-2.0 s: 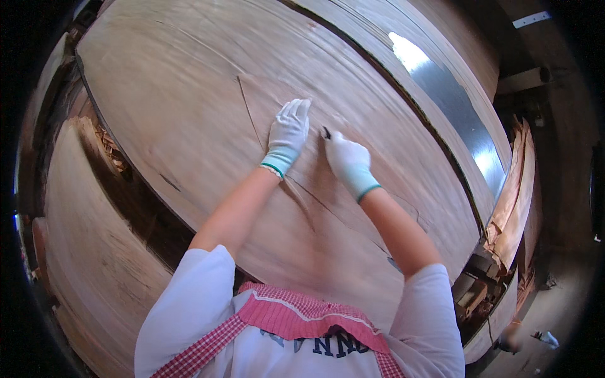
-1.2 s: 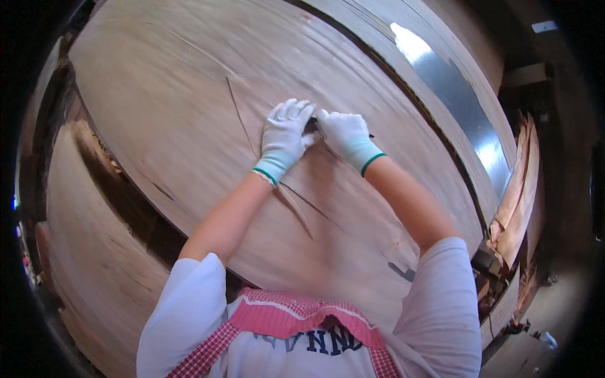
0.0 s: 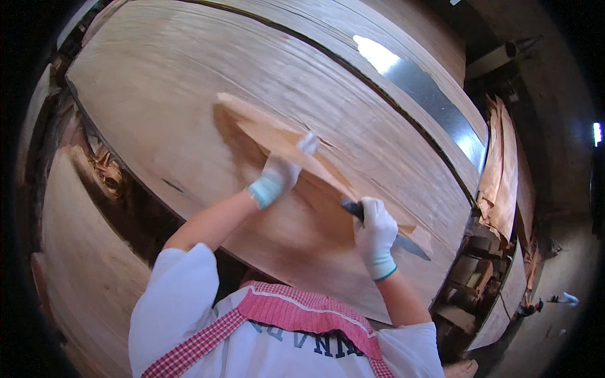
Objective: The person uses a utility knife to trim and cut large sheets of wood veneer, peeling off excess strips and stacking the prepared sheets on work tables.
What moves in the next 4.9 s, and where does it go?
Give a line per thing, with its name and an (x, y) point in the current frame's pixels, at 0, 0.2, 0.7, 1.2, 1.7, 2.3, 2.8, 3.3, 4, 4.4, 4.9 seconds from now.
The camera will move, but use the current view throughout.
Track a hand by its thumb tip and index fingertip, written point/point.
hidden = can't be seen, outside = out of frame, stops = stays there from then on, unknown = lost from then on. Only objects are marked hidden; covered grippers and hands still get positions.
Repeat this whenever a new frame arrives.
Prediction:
black utility knife: (354, 208) (333, 245) (327, 266) (229, 221) (162, 163) (208, 180) (250, 241) (246, 199) (261, 279) (433, 186) (452, 26)
narrow veneer offcut: (307, 165) (296, 195) (243, 231) (186, 203) (177, 190) (177, 191) (189, 201) (189, 195) (154, 230) hidden hidden
left hand: (298, 167)/(309, 148) (242, 219)/(252, 203) (196, 161)/(192, 161) (136, 166)/(119, 169) (158, 161)/(155, 147) (167, 170)/(154, 149) (168, 172)/(156, 150) (164, 181)/(167, 168) (132, 229)/(132, 222) (148, 197)/(158, 187) (219, 158)/(225, 146)
right hand: (359, 214)/(364, 204) (337, 253)/(341, 243) (321, 272)/(323, 264) (228, 228)/(234, 221) (166, 171)/(171, 168) (209, 188)/(210, 177) (248, 246)/(256, 247) (244, 209)/(249, 201) (250, 281)/(254, 278) (435, 152)/(428, 154) outside/(452, 1)

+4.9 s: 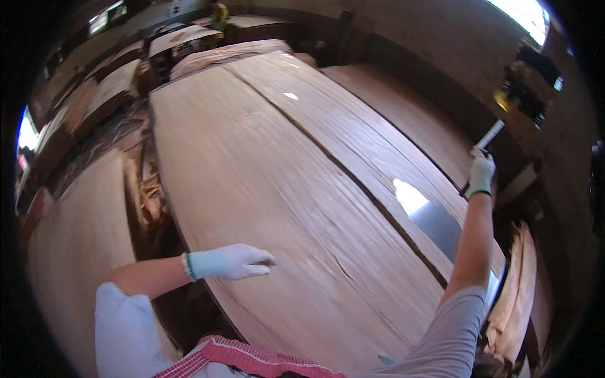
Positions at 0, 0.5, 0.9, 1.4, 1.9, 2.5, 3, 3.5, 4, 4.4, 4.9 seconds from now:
black utility knife: (474, 174) (392, 232) (366, 291) (361, 335) (245, 322) (182, 291) (209, 293) (235, 323) (250, 343) (268, 328) (311, 287)
white tape strip: (490, 135) (450, 153) (409, 220) (343, 294) (196, 269) (175, 257) (196, 261) (231, 302) (243, 337) (262, 314) (325, 256)
left hand: (267, 272)/(273, 263) (421, 185)/(414, 161) (456, 185)/(454, 187) (369, 227)/(368, 243) (214, 253)/(231, 226) (185, 239)/(186, 235) (203, 246)/(206, 227) (210, 291)/(220, 282) (224, 307)/(234, 301) (266, 300)/(267, 299) (337, 241)/(340, 236)
right hand: (475, 146)/(476, 147) (398, 204)/(396, 208) (367, 274)/(364, 274) (367, 317)/(369, 312) (250, 297)/(249, 296) (180, 282)/(181, 286) (208, 287)/(211, 291) (235, 315)/(234, 317) (246, 339)/(250, 339) (262, 320)/(263, 321) (320, 268)/(315, 271)

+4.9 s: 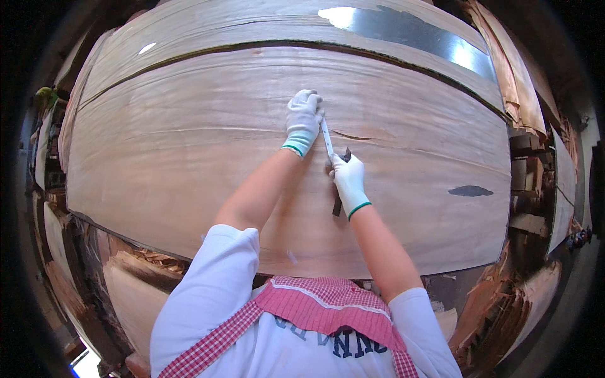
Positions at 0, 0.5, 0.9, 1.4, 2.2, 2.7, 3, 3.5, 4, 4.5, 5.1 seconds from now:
black utility knife: (342, 180) (378, 175) (402, 137) (423, 269) (480, 303) (506, 259) (516, 237) (525, 209) (533, 191) (532, 166) (540, 144)
white tape strip: (327, 138) (364, 149) (399, 135) (383, 133) (383, 133) (383, 133) (383, 133) hidden hidden hidden hidden
large veneer sheet: (515, 78) (515, 78) (515, 78) (515, 78) (515, 78) (515, 78) (515, 78) (515, 78) (512, 93) (513, 87) (519, 93)
left hand: (325, 113)/(322, 106) (358, 153)/(363, 136) (391, 141)/(396, 129) (307, 186)/(309, 173) (481, 262)/(486, 256) (522, 241)/(524, 236) (518, 214)/(518, 209) (529, 155)/(527, 153) (514, 108)/(511, 108) (514, 105)/(510, 105) (523, 95)/(520, 95)
right hand: (334, 154)/(332, 160) (367, 151)/(368, 157) (396, 139)/(401, 142) (419, 264)/(421, 262) (483, 295)/(479, 292) (464, 306)/(463, 309) (486, 278)/(484, 281) (524, 208)/(522, 210) (531, 188)/(528, 190) (531, 165)/(529, 167) (538, 141)/(536, 144)

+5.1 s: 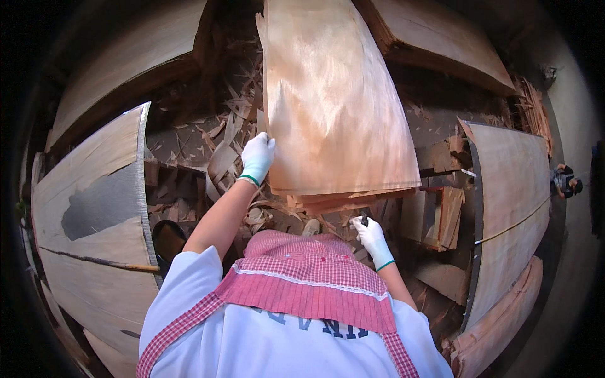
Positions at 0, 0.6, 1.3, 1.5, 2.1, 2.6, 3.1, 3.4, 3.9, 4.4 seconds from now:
black utility knife: (364, 221) (364, 204) hidden hidden hidden hidden outside outside outside hidden
large veneer sheet: (336, 104) (323, 95) (320, 46) (328, 20) (339, 60) (475, 95) outside outside (111, 41) (49, 106)
long thin wooden stick: (95, 260) (95, 260) (83, 270) (77, 267) (51, 198) stops
left hand: (274, 141)/(268, 144) (256, 135)/(259, 142) (135, 260)/(124, 265) (137, 270)/(130, 269) (222, 93)/(215, 24) outside unknown
right hand: (354, 220)/(352, 224) (358, 188)/(361, 190) (304, 10)/(321, 14) outside outside/(343, 6) unknown

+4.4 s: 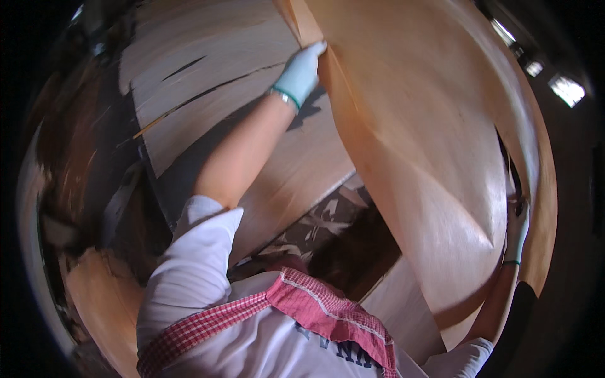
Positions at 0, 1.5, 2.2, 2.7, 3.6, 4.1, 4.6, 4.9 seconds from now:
black utility knife: (518, 207) (366, 124) (364, 48) (365, 106) (370, 129) (372, 129) (346, 107) (289, 127)
large veneer sheet: (435, 142) (274, 115) (254, 65) (259, 112) (256, 132) (260, 130) (246, 146) (246, 146)
left hand: (325, 39)/(333, 39) (203, 178)/(213, 176) (175, 55)/(169, 54) (185, 164)/(182, 164) (213, 204)/(215, 212) (211, 210)/(216, 216) (207, 169)/(201, 166) (193, 156)/(182, 155)
right hand: (515, 197)/(524, 191) (362, 105)/(362, 110) (360, 32)/(359, 35) (356, 91)/(355, 92) (357, 114)/(356, 118) (355, 116)/(357, 120) (337, 106)/(338, 107) (292, 129)/(284, 125)

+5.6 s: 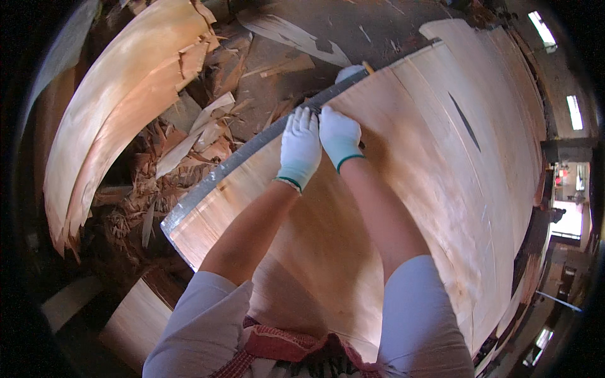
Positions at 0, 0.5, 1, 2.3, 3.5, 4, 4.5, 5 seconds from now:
black utility knife: (319, 112) (400, 200) (437, 270) (375, 353) (246, 193) (308, 260) (362, 315) (388, 331)
left hand: (314, 129)/(311, 112) (371, 178)/(377, 160) (414, 246)/(422, 234) (353, 324)/(361, 311) (226, 179)/(236, 165) (217, 177)/(227, 164) (330, 263)/(336, 248) (387, 317)/(397, 309)
right hand: (323, 117)/(330, 120) (402, 209)/(405, 210) (435, 273)/(436, 273) (378, 354)/(373, 354) (246, 201)/(258, 201) (302, 265)/(311, 264) (361, 320)/(365, 320) (395, 335)/(396, 335)

